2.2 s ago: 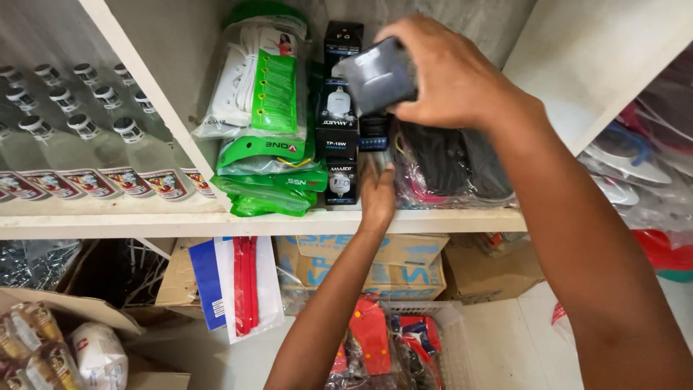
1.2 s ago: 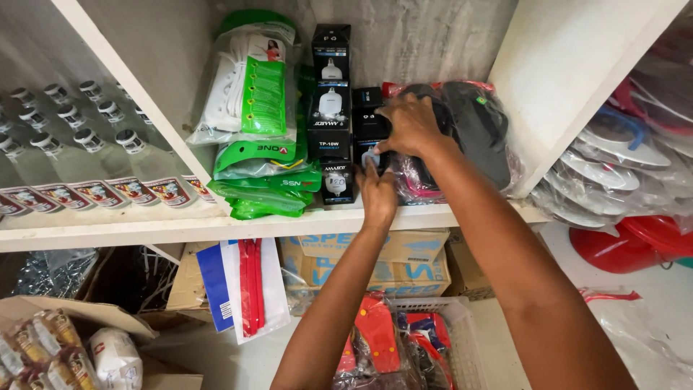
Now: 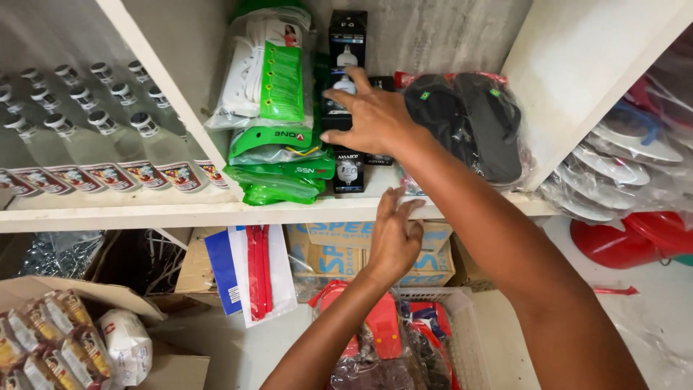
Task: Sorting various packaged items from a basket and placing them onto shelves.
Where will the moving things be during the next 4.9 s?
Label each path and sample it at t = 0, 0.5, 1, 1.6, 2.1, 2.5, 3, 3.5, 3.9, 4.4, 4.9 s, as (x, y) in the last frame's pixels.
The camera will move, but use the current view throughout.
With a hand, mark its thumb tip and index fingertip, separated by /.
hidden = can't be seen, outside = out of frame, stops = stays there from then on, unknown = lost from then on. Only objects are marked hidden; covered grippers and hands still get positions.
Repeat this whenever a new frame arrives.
black light bulb box: (341, 92) (370, 98) (396, 130) (382, 161) (379, 155) (378, 154) (380, 163) stops
black light bulb box: (348, 42) (348, 42) (348, 42) (348, 42) (348, 42) (348, 42) (348, 42) (350, 59) (351, 78) (351, 78) hidden
left hand: (415, 225)/(420, 203) (407, 229)/(413, 208) (388, 224)/(393, 205) (380, 211)/(377, 180) (407, 190)/(393, 176) (407, 189)/(394, 178) (405, 199)/(396, 182) (407, 235)/(411, 218) (400, 254)/(408, 238) (409, 266)/(417, 248) (396, 308)/(407, 289)
right hand: (328, 143)/(328, 92) (370, 99)/(391, 58) (410, 140)/(392, 83) (408, 149)/(376, 149) (403, 145)/(393, 129) (400, 151)/(398, 133) (406, 124)/(410, 105) (363, 55)/(350, 10) (350, 139)/(355, 110) (351, 145)/(356, 116) unknown

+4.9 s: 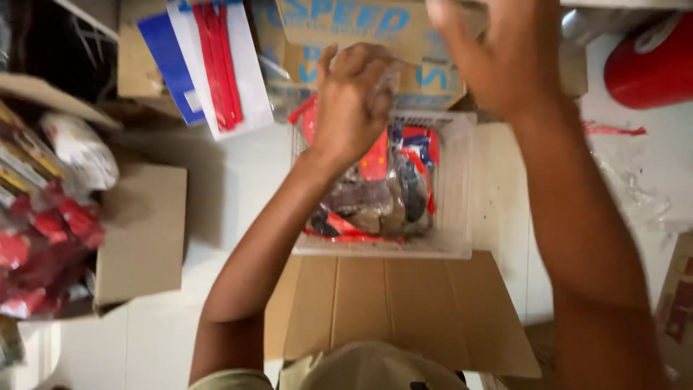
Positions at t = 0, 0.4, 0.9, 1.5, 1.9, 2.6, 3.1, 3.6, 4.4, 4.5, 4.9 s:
bagged red flip-flops with yellow straps: (357, 146) (357, 146) (343, 133) (334, 136) (349, 196) (360, 213) (376, 268) (372, 282) (379, 236) (379, 230) (433, 181)
left hand: (379, 97)/(395, 72) (330, 195)/(327, 185) (346, 221)/(337, 219) (351, 213)/(330, 194) (314, 202)/(330, 193) (336, 230)/(339, 191) (337, 231)/(370, 199) (267, 183)/(325, 188) (341, 243)/(340, 209) (336, 238)/(333, 205) (359, 214)/(356, 158)

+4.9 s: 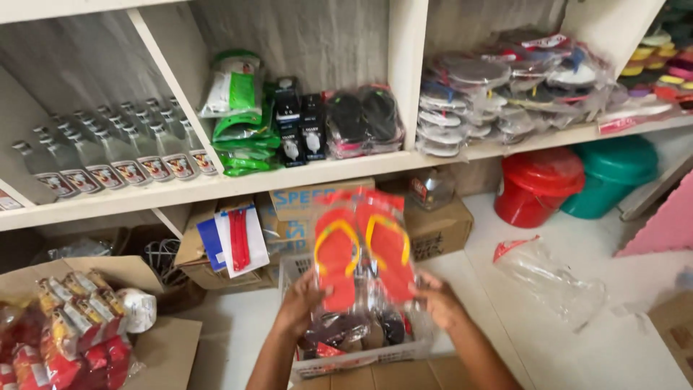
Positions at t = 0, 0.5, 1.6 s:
bagged red flip-flops with yellow straps: (362, 251) (363, 140) (370, 115)
left hand: (332, 293)/(327, 263) (331, 174)/(331, 155) (340, 131)/(344, 134)
right hand: (410, 286)/(409, 271) (413, 161)/(410, 159) (418, 146)/(424, 140)

